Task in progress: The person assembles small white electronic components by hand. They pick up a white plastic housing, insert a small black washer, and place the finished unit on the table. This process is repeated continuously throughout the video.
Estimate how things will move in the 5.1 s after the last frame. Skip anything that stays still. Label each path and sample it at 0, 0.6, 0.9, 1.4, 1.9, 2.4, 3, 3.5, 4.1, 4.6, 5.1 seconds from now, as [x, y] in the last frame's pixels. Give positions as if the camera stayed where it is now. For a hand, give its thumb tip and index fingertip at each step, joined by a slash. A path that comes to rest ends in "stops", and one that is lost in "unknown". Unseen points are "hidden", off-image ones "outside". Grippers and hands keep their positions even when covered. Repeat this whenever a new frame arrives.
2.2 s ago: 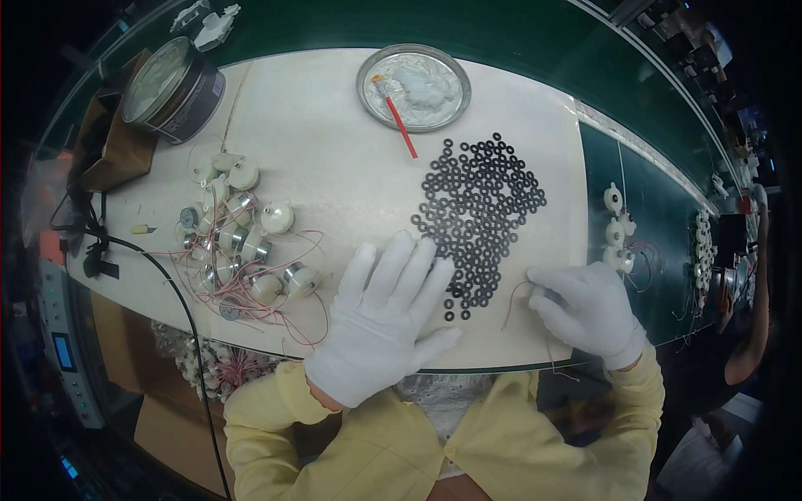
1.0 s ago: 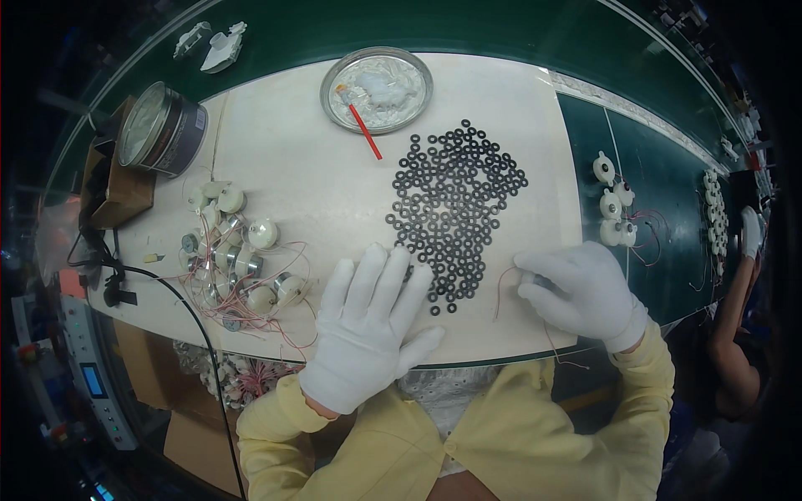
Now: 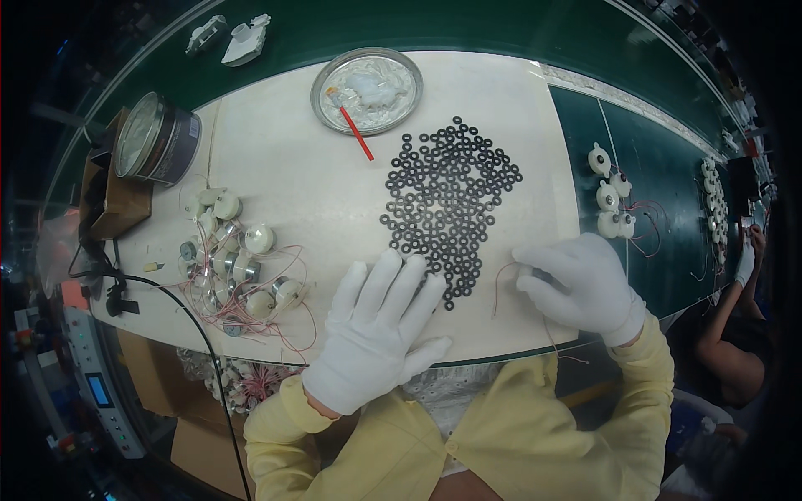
white round motor unit with red wires: [528, 273] [517, 263] [525, 269] [494, 259] [494, 259] [479, 266] [477, 278] [494, 269] [491, 262] [545, 247] [597, 224]
white round motor unit with red wires: [258, 238] [258, 238] [258, 238] [258, 238] [262, 237] [286, 241] [301, 237] [292, 249] [365, 345] [358, 342] [347, 338]
left hand: [437, 342]/[433, 281] [438, 336]/[431, 278] [440, 343]/[437, 289] [299, 287]/[278, 247] [253, 250]/[244, 225] [302, 251]/[298, 222] [304, 234]/[282, 216] [296, 244]/[270, 236] [376, 344]/[351, 322] [368, 340]/[349, 318] [357, 335]/[342, 316]
right hand: [525, 284]/[524, 257] [516, 270]/[514, 248] [538, 265]/[520, 247] [515, 267]/[506, 241] [509, 264]/[509, 245] [499, 272]/[494, 252] [511, 276]/[501, 262] [513, 277]/[506, 258] [528, 270]/[512, 260] [564, 240]/[558, 211] [571, 252]/[565, 220]

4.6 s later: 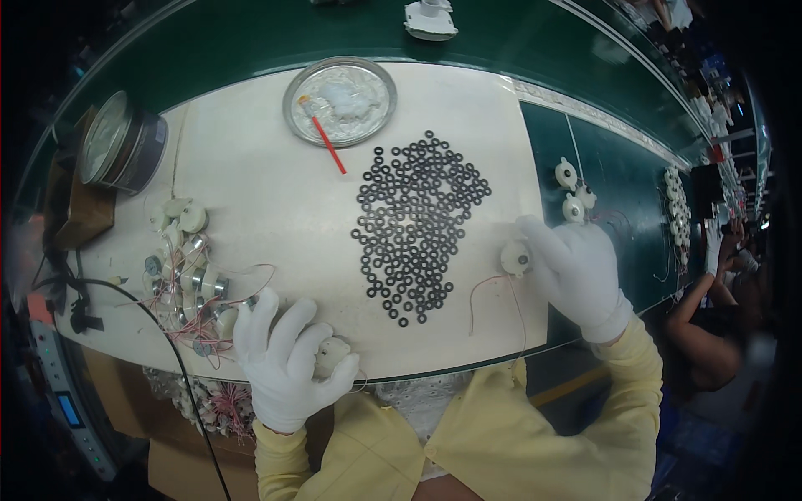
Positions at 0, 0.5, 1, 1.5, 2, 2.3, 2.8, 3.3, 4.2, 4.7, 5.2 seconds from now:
white round motor unit with red wires: [516, 258] [563, 235] [599, 215] [600, 213] [593, 215] stops
white round motor unit with red wires: [331, 357] [319, 354] [317, 353] [318, 354] [322, 357] [321, 356] [427, 337] [536, 305] [504, 313] [540, 286] [510, 283]
white round motor unit with red wires: [259, 311] [259, 311] [259, 311] [259, 311] [259, 311] [259, 311] [259, 311] [260, 312] [310, 305] stops
left hand: [340, 354]/[320, 333] [328, 349]/[313, 331] [321, 352]/[311, 332] [327, 349]/[313, 330] [330, 356]/[313, 336] [332, 354]/[311, 334] [445, 345]/[415, 336] [255, 322]/[241, 304] [311, 307]/[306, 269] stops
right hand: [531, 249]/[525, 222] [538, 261]/[533, 231] [607, 225]/[594, 201] [607, 217]/[599, 196] [600, 211]/[596, 187] [596, 212]/[600, 185] [439, 384]/[401, 326] [517, 339]/[494, 286] [513, 329]/[475, 287] [561, 286]/[511, 261] [541, 303]/[543, 285]

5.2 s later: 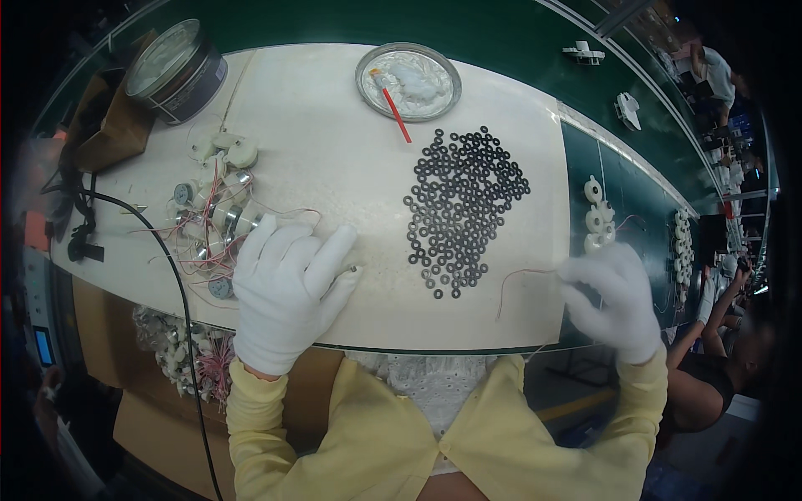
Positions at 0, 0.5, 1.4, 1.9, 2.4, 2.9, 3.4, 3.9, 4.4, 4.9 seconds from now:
white round motor unit with red wires: [538, 277] [512, 274] [506, 281] [510, 274] [608, 322] [650, 256] [602, 195] [599, 196] hidden hidden
white round motor unit with red wires: [343, 269] [345, 272] [345, 273] [346, 273] [343, 269] [328, 268] [329, 262] [327, 260] [275, 257] [327, 247]
left hand: [343, 270]/[348, 230] [346, 271]/[348, 236] [345, 273]/[346, 237] [342, 275]/[344, 238] [330, 275]/[334, 236] [316, 271]/[319, 230] [321, 267]/[322, 228] [332, 263]/[317, 235] [293, 244]/[275, 212] [341, 274]/[317, 208]
right hand: [564, 301]/[569, 282] [508, 280]/[509, 261] [508, 289]/[504, 266] [516, 284]/[508, 260] [627, 320]/[591, 299] [656, 239]/[637, 243] [600, 173]/[600, 185] [598, 174]/[597, 161] [622, 169]/[627, 135] [336, 266]/[296, 190]

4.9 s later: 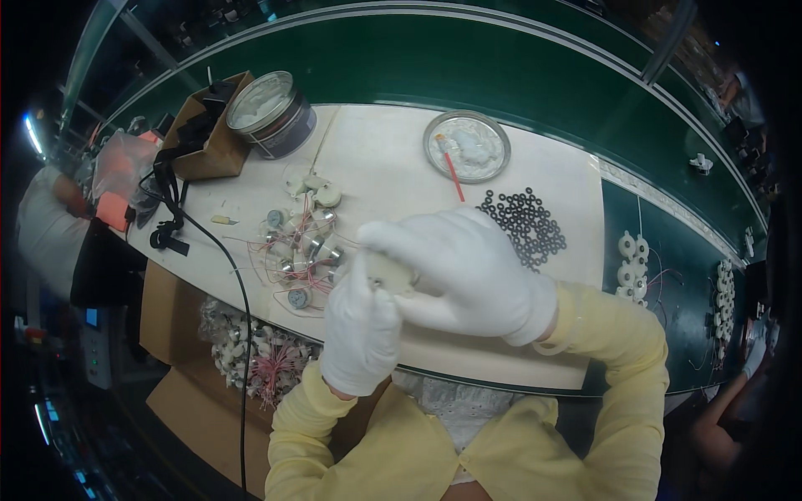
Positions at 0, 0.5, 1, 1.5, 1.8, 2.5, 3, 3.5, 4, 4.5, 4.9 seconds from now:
white round motor unit with red wires: [388, 273] [632, 356] [587, 331] [555, 314] [549, 319] [543, 326] [535, 324] [523, 323] [527, 317] [530, 312] [533, 308]
white round motor unit with red wires: hidden hidden [351, 286] [388, 310] [396, 313] stops
left hand: [397, 297]/[386, 247] [349, 292]/[352, 264] [343, 288]/[343, 255] [389, 313]/[390, 281] [397, 319]/[396, 284] stops
right hand: [394, 289]/[372, 231] [661, 398]/[592, 344] [564, 346]/[562, 299] [558, 321]/[558, 287] [555, 325]/[548, 300] [549, 330]/[541, 313] [536, 333]/[540, 312] [532, 325]/[528, 314] [543, 322]/[534, 315] [547, 325]/[536, 311] [539, 321]/[532, 297]

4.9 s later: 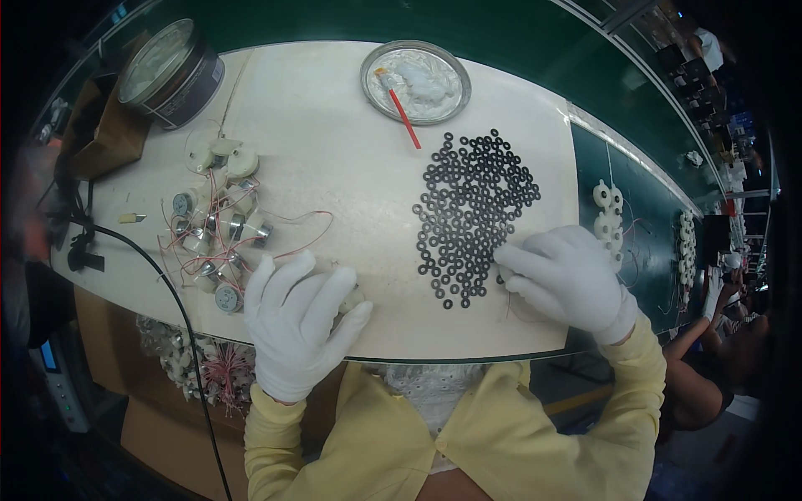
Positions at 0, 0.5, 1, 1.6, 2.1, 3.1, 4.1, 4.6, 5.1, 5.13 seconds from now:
white round motor unit with red wires: [508, 269] [513, 272] [508, 267] [520, 258] [582, 273] [621, 214] [621, 210] stops
white round motor unit with red wires: [351, 299] [350, 299] [350, 299] [351, 301] [343, 294] [327, 296] [329, 297] [322, 294] [409, 366] [410, 365]
left hand: [353, 306]/[346, 270] [352, 305]/[345, 272] [352, 305]/[344, 272] [350, 307]/[345, 275] [342, 301]/[339, 271] [327, 301]/[326, 269] [336, 301]/[334, 266] [338, 313]/[313, 266] [404, 359]/[373, 269] [402, 357]/[377, 270]
right hand: [515, 283]/[505, 257] [522, 286]/[513, 260] [515, 274]/[509, 258] [527, 269]/[525, 258] [591, 266]/[562, 241] [614, 207]/[615, 200] [624, 206]/[614, 194] [658, 206]/[659, 187] [405, 365]/[368, 327] [405, 366]/[368, 329]

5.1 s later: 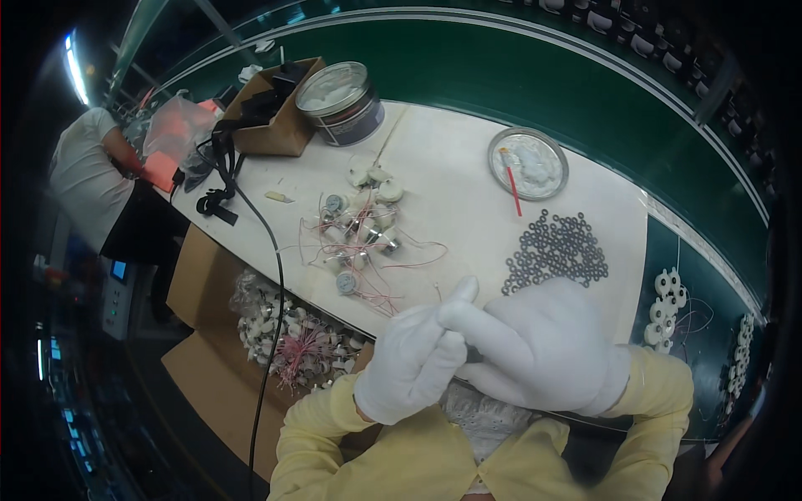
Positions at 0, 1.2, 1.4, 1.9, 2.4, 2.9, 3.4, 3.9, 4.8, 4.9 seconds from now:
white round motor unit with red wires: [471, 354] [591, 359] [587, 359] [585, 368] [561, 354] [552, 369] [581, 368] [597, 363] [677, 319] [677, 319]
white round motor unit with red wires: [347, 283] [403, 315] [412, 320] [420, 321] [424, 319] [424, 322] [421, 318] [407, 316] stops
left hand: [468, 346]/[470, 283] [400, 321]/[411, 300] [422, 317]/[423, 295] [429, 317]/[430, 299] [438, 321]/[434, 299] [433, 318]/[434, 298] [432, 316]/[432, 298] [423, 311]/[425, 296] [414, 312]/[415, 302] [415, 313]/[416, 303]
right hand: [467, 359]/[453, 314] [585, 367]/[598, 340] [578, 366]/[592, 343] [593, 364]/[580, 345] [557, 367]/[564, 336] [547, 375]/[554, 356] [594, 352]/[600, 349] [583, 372]/[606, 348] [676, 335]/[683, 312] [675, 336]/[682, 314]

